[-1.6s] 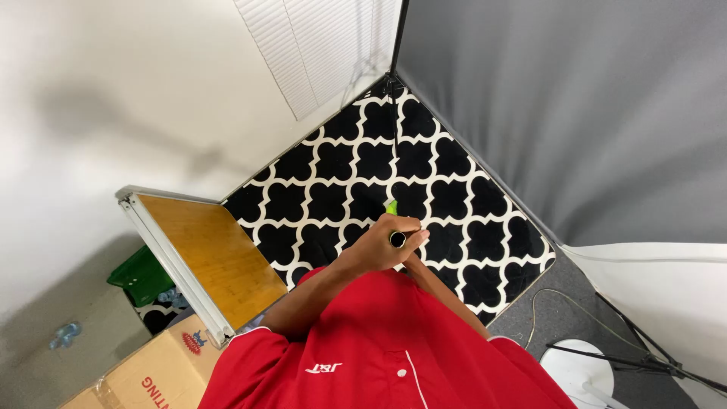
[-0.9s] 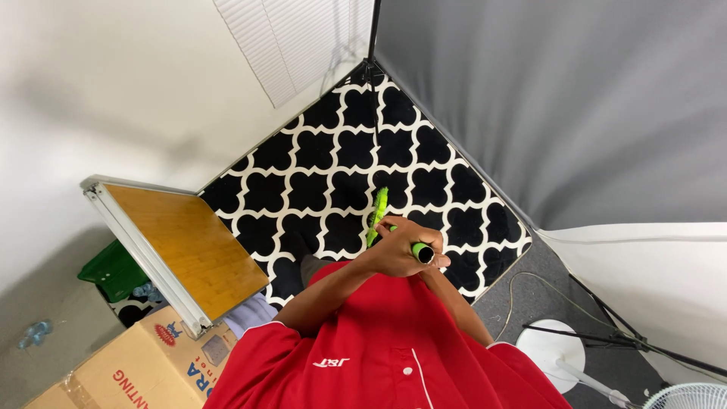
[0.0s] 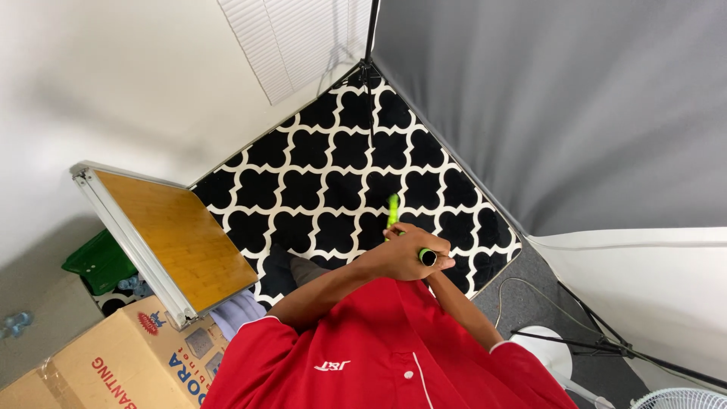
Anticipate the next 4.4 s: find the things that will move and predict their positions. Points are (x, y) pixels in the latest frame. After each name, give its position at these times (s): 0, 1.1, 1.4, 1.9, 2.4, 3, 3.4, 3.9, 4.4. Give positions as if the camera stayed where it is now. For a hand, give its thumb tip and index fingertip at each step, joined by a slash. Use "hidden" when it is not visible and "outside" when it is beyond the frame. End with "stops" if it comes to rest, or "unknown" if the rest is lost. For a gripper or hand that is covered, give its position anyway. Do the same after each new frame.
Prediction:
green broom: (400, 234) (403, 244) (371, 218) (404, 228) (379, 225) (369, 225) (405, 231) (321, 209) (354, 232)
left hand: (453, 266)/(433, 264) (428, 244)/(401, 247) (450, 256)/(426, 251) (403, 245)/(398, 250) (398, 232)/(396, 239) (386, 255)/(397, 258) (395, 230)/(414, 238) (419, 257)/(415, 251) (377, 257)/(387, 256)
right hand: (395, 236)/(390, 231) (391, 232)/(392, 238) (359, 216)/(364, 221) (387, 230)/(384, 225) (365, 223)/(365, 219) (364, 222)/(366, 222) (390, 229)/(390, 229) (316, 213)/(320, 212) (374, 223)/(366, 223)

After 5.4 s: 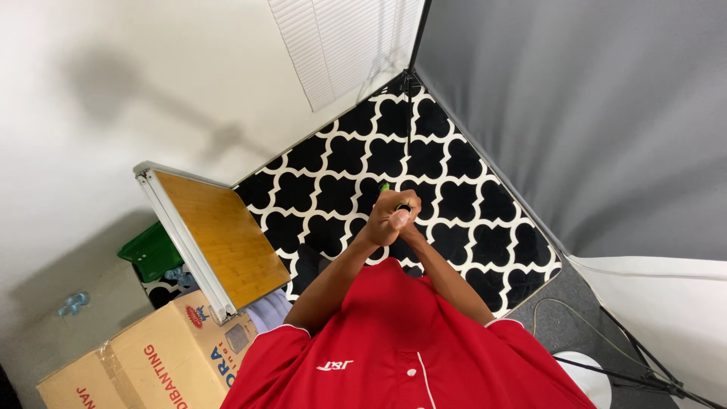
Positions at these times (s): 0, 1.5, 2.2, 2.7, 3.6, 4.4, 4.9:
green broom: (393, 209) (401, 230) (433, 230) (415, 220) (405, 227) (437, 245) (399, 226)
left hand: (406, 212)/(407, 218) (410, 246)/(412, 252) (439, 214)/(435, 225) (441, 236)/(440, 242) (409, 234)/(408, 241) (428, 231)/(425, 241) (395, 216)/(396, 217)
right hand: (391, 212)/(397, 211) (400, 230)/(404, 235) (414, 227)/(417, 224) (415, 225)/(405, 223) (389, 227)/(391, 227) (417, 243)/(419, 239) (389, 213)/(394, 210)

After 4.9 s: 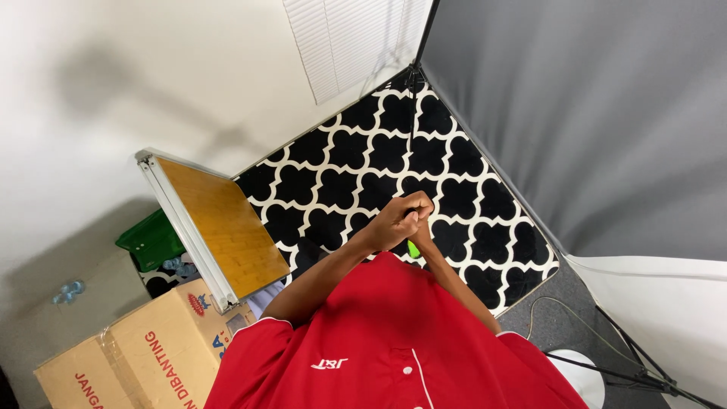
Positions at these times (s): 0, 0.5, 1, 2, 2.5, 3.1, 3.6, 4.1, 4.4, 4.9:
green broom: (413, 226) (438, 223) (459, 228) (403, 194) (316, 186) (368, 206) (502, 220) (456, 213) (398, 194) (402, 198)
left hand: (416, 217)/(417, 218) (490, 245)/(497, 249) (533, 259)/(530, 260) (411, 197)/(429, 193) (346, 188)/(371, 189) (387, 204)/(393, 215) (489, 229)/(495, 228) (462, 213)/(468, 216) (427, 206)/(420, 201) (429, 211)/(419, 198)
right hand: (400, 213)/(405, 210) (421, 218)/(420, 218) (441, 225)/(439, 223) (412, 193)/(411, 195) (370, 214)/(363, 209) (472, 232)/(433, 216) (520, 214)/(498, 216) (548, 204)/(519, 207) (518, 192)/(496, 195) (490, 200)/(486, 200)

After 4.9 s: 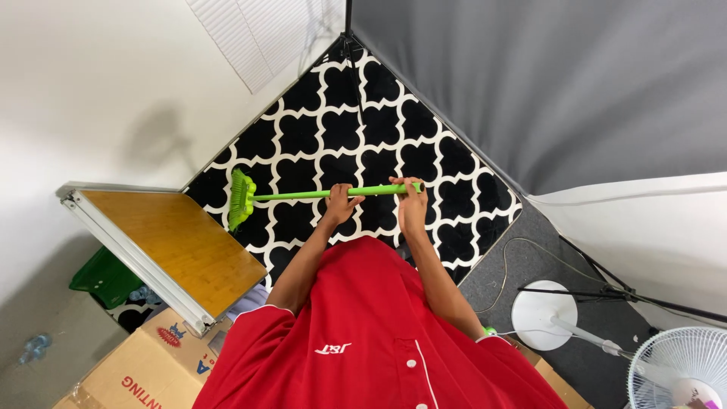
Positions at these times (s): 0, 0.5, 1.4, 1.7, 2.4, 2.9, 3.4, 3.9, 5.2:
green broom: (329, 193) (445, 188) (331, 196) (344, 203) (430, 216) (342, 205) (346, 200) (431, 195) (362, 203)
left hand: (365, 199)/(353, 188) (480, 193)/(472, 184) (357, 194)/(356, 182) (373, 205)/(366, 191) (447, 195)/(440, 216) (356, 183)/(356, 195) (353, 178)/(360, 189) (450, 175)/(444, 202) (390, 184)/(388, 207)
right hand: (409, 179)/(406, 180) (550, 168)/(548, 174) (419, 158)/(422, 178) (430, 172)/(434, 190) (528, 199)/(527, 221) (501, 215)/(450, 199) (437, 204)/(429, 183) (526, 192)/(528, 186) (432, 191)/(429, 211)

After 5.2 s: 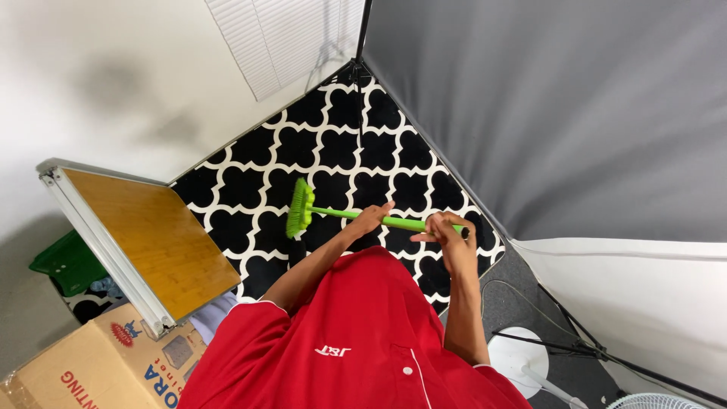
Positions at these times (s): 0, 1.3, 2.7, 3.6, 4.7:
green broom: (363, 216) (318, 213) (343, 199) (312, 190) (355, 196)
left hand: (392, 202)/(385, 224) (338, 199)/(341, 210) (373, 189)/(365, 211) (336, 185)/(336, 192) (376, 182)/(375, 201)
right hand: (438, 213)/(433, 233) (379, 207)/(379, 224) (412, 182)/(412, 202) (372, 181)/(373, 204) (394, 173)/(400, 194)

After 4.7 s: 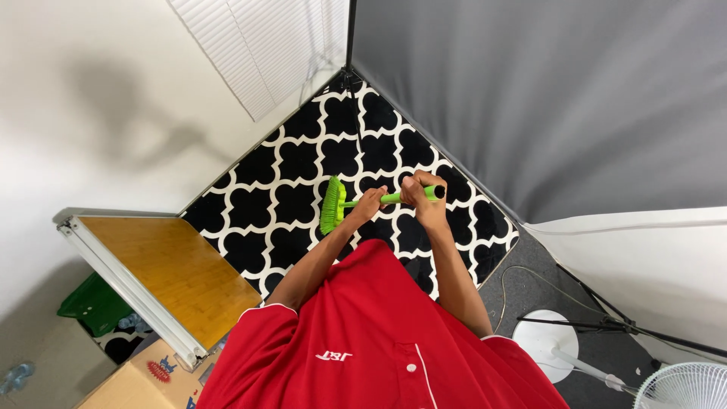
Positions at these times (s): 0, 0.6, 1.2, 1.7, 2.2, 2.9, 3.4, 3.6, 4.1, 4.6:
green broom: (368, 202) (326, 212) (381, 212) (383, 213) (312, 221) (376, 232) (361, 233) (348, 235) (291, 235) (361, 228)
left hand: (386, 185)/(387, 204) (347, 191)/(348, 211) (396, 188)/(399, 206) (401, 191)/(400, 214) (331, 198)/(332, 221) (395, 212)/(392, 236) (381, 212)/(378, 235) (367, 212)/(368, 236) (316, 211)/(317, 233) (380, 204)/(381, 227)
right hand: (408, 177)/(416, 197) (405, 190)/(407, 201) (445, 188)/(450, 184) (429, 185)/(433, 198) (354, 211)/(361, 229) (415, 227)/(422, 246) (402, 234)/(403, 247) (389, 239)/(390, 251) (348, 227)/(358, 250) (395, 213)/(401, 238)

